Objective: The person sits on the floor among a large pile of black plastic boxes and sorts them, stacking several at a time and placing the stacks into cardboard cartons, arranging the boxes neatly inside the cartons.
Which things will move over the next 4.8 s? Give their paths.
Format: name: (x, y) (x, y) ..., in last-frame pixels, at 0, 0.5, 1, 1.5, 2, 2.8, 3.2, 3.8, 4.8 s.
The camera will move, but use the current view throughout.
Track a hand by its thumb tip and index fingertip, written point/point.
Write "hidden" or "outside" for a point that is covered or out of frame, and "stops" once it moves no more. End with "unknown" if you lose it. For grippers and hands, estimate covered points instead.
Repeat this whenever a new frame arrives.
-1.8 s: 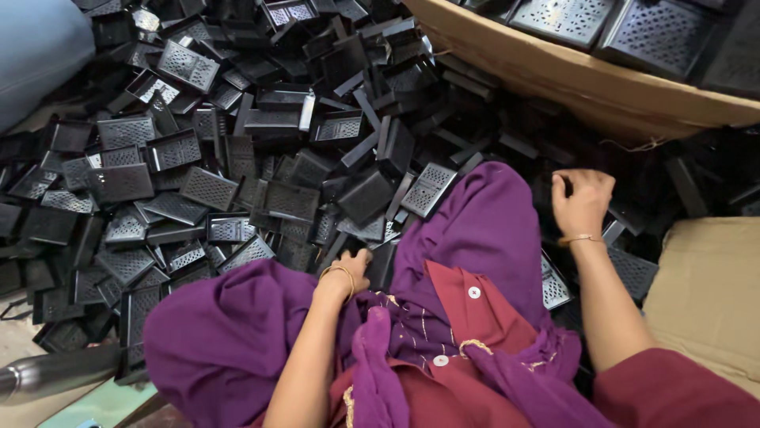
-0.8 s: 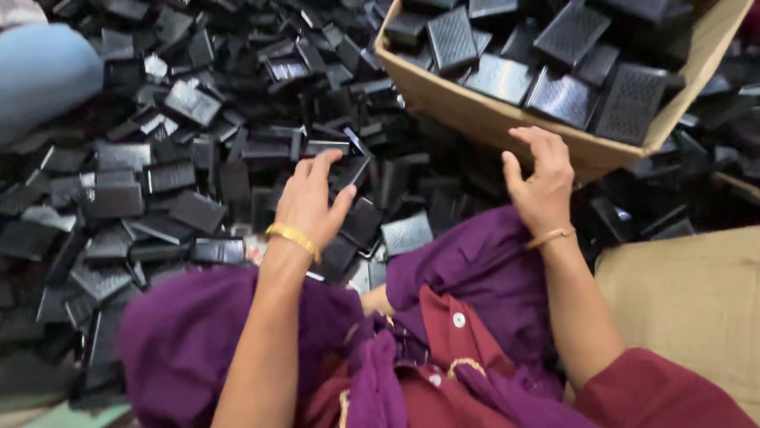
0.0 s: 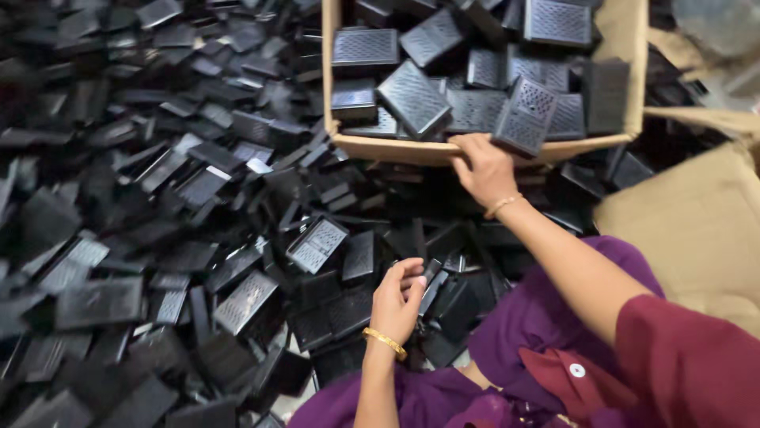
open cardboard carton of loose black boxes: (484, 71) (486, 100) (481, 119) (492, 74) (472, 89) (497, 176) (463, 208) (486, 164) (488, 169)
left hand: (416, 281)/(412, 263) (409, 278)/(401, 260) (419, 251)/(420, 230) (437, 172)/(447, 153) (400, 170)/(398, 173) (481, 312)/(461, 316) (462, 355)/(453, 343) (491, 284)/(489, 284) (489, 281)/(486, 283)
right hand: (452, 160)/(451, 143) (449, 153)/(451, 144) (526, 109)/(539, 113) (463, 234)/(450, 210) (612, 95)/(649, 57) (653, 122)/(646, 118) (649, 150)/(641, 140) (657, 157)/(655, 149) (690, 144)/(667, 146)

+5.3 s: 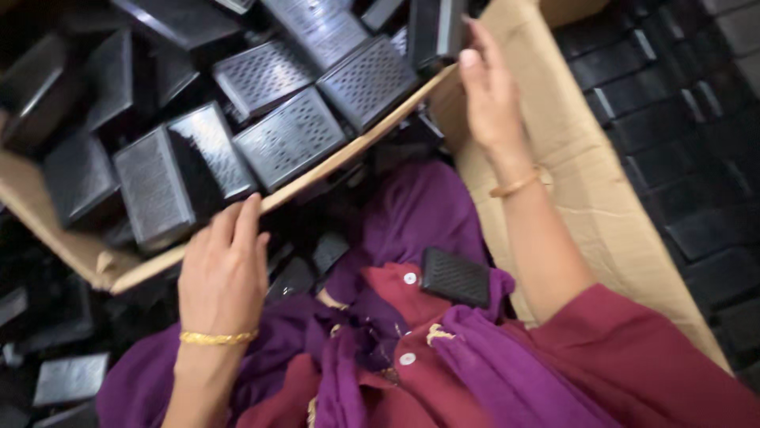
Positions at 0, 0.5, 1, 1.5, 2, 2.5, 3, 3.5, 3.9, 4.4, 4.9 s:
open cardboard carton of loose black boxes: (237, 113) (195, 112) (195, 112) (195, 112) (225, 84) (251, 144) (240, 140) (236, 153) stops
black perforated plastic box: (455, 277) (450, 277) (437, 226) (452, 146) outside hidden hidden hidden hidden hidden hidden
stack of black plastic boxes: hidden hidden hidden hidden hidden hidden hidden (413, 189) (336, 264) (338, 264) (419, 244)
pair of black plastic boxes: hidden hidden hidden hidden hidden hidden hidden hidden (493, 266) (478, 265) (485, 249)
left hand: (264, 238)/(253, 196) (262, 239)/(265, 215) (347, 264)/(342, 255) (230, 272)/(224, 258) (217, 117)/(162, 77) (352, 241)/(336, 207) (344, 248)/(329, 227) (343, 279)/(338, 242) (324, 266)/(311, 231) (324, 259)/(335, 236) (445, 272)/(410, 234)
right hand: (467, 49)/(470, 18) (458, 286)/(444, 241) (442, 236)/(437, 208) (466, 134)/(474, 106) outside (463, 108)/(508, 76) (432, 142)/(461, 117) (405, 207)/(430, 172) (389, 274)/(387, 221) (489, 297)/(492, 252) (472, 258)/(502, 237)

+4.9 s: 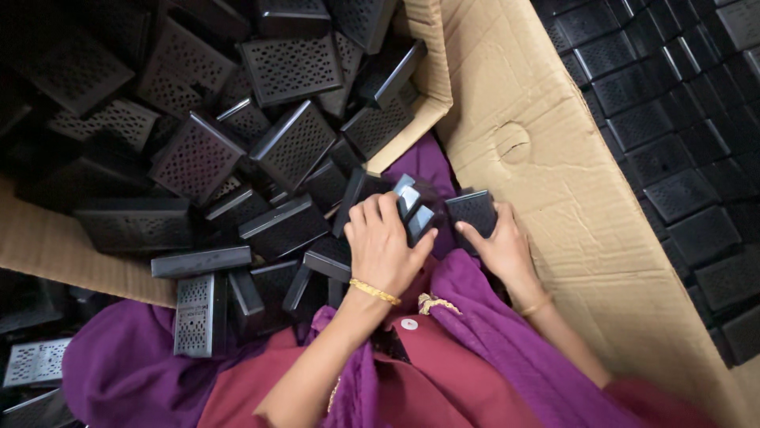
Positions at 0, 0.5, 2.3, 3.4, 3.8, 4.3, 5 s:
stack of black plastic boxes: (404, 208) (396, 201) outside outside hidden hidden hidden
pair of black plastic boxes: (471, 216) (505, 229) hidden hidden hidden hidden hidden
pair of black plastic boxes: hidden hidden hidden hidden hidden (392, 219) (345, 283)
left hand: (431, 235)/(394, 198) (406, 211)/(348, 157) (374, 205)/(374, 174) (341, 226)/(349, 208) (332, 173)/(310, 124) (303, 149)/(300, 133) (255, 298)/(221, 292)
right hand: (459, 226)/(489, 205) (482, 252)/(496, 205) outside outside (472, 129)/(457, 108) (401, 226)/(379, 206) (375, 301)/(329, 238)

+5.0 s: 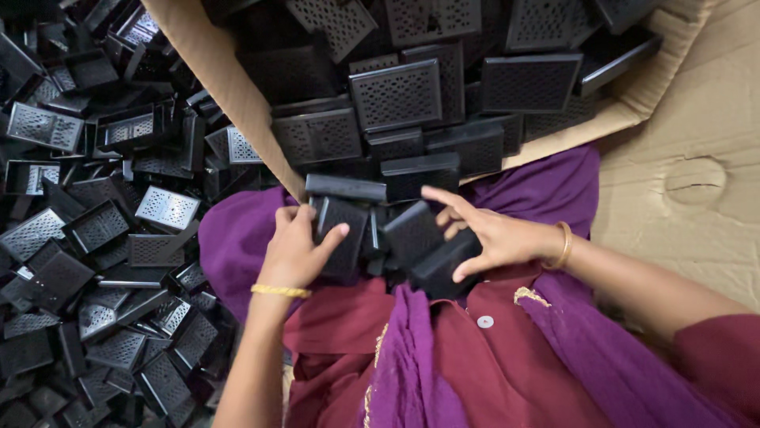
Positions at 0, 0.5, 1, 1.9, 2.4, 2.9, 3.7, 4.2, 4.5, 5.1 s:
stack of black plastic boxes: (338, 238) (325, 224) (314, 211) (573, 225) (552, 231) (750, 172) outside outside hidden hidden
pair of black plastic boxes: (433, 250) (419, 258) (471, 226) hidden hidden hidden hidden hidden hidden hidden
left hand: (344, 230)/(314, 212) (328, 216)/(290, 169) (289, 207)/(277, 159) (541, 207)/(541, 140) (532, 216)/(546, 160) (686, 140)/(702, 77) (489, 237)/(497, 225) (457, 233)/(466, 212) (387, 205)/(389, 177) (380, 232)/(356, 202)
right hand: (458, 278)/(432, 201) (451, 281)/(430, 239) (469, 246)/(482, 200) (547, 289)/(586, 213) (494, 275)/(570, 224) (656, 247)/outside outside outside outside (452, 227)/(444, 214)

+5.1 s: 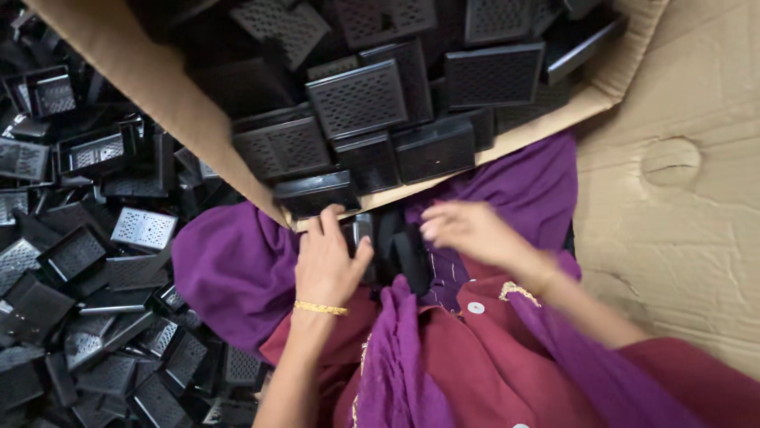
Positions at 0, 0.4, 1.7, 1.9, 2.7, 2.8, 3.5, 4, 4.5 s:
stack of black plastic boxes: (398, 247) (394, 245) (446, 247) (478, 215) (442, 180) (474, 191) (554, 219) (568, 207) outside
left hand: (362, 236)/(335, 208) (325, 249)/(302, 240) (418, 271)/(406, 227) (429, 266)/(413, 230) (342, 233)/(322, 162) (360, 224)/(329, 154) (517, 200)/(530, 142) (507, 169)/(531, 128) (558, 185)/(563, 145)
right hand: (436, 224)/(428, 211) (397, 239)/(392, 214) (453, 249)/(442, 218) (489, 200)/(479, 186) (451, 217)/(443, 141) (471, 220)/(477, 134) (491, 260)/(576, 194) (502, 267)/(616, 181) outside

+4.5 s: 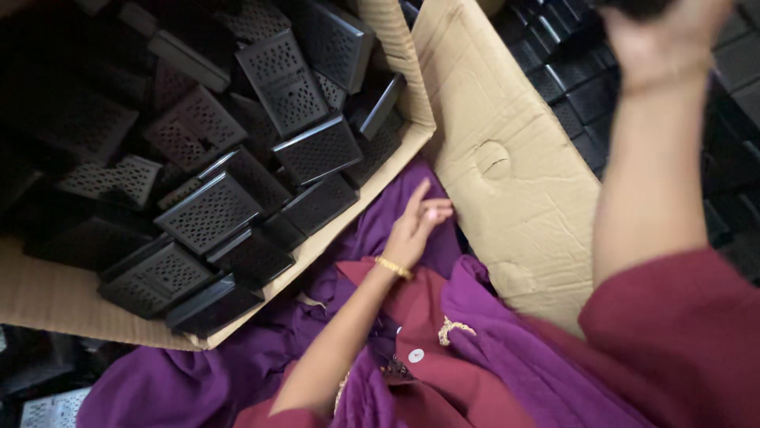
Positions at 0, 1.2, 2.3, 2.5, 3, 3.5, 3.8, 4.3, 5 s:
stack of black plastic boxes: (641, 7) outside outside outside outside hidden hidden hidden hidden
stack of black plastic boxes: hidden hidden hidden hidden hidden hidden (233, 193) (232, 159) (203, 181)
left hand: (438, 202)/(430, 168) (430, 239)/(431, 210) (417, 252)/(416, 223) (417, 252)/(417, 223) (427, 239)/(427, 211) (349, 226)/(344, 196) (240, 223)/(201, 181) (246, 181)/(207, 152) (223, 195)/(147, 161)
right hand: outside outside/(514, 14) (445, 77)/(444, 50) (435, 86)/(426, 61) (456, 48)/(455, 12) outside (327, 168)/(276, 113) (342, 211)/(317, 183) (350, 232)/(325, 189)

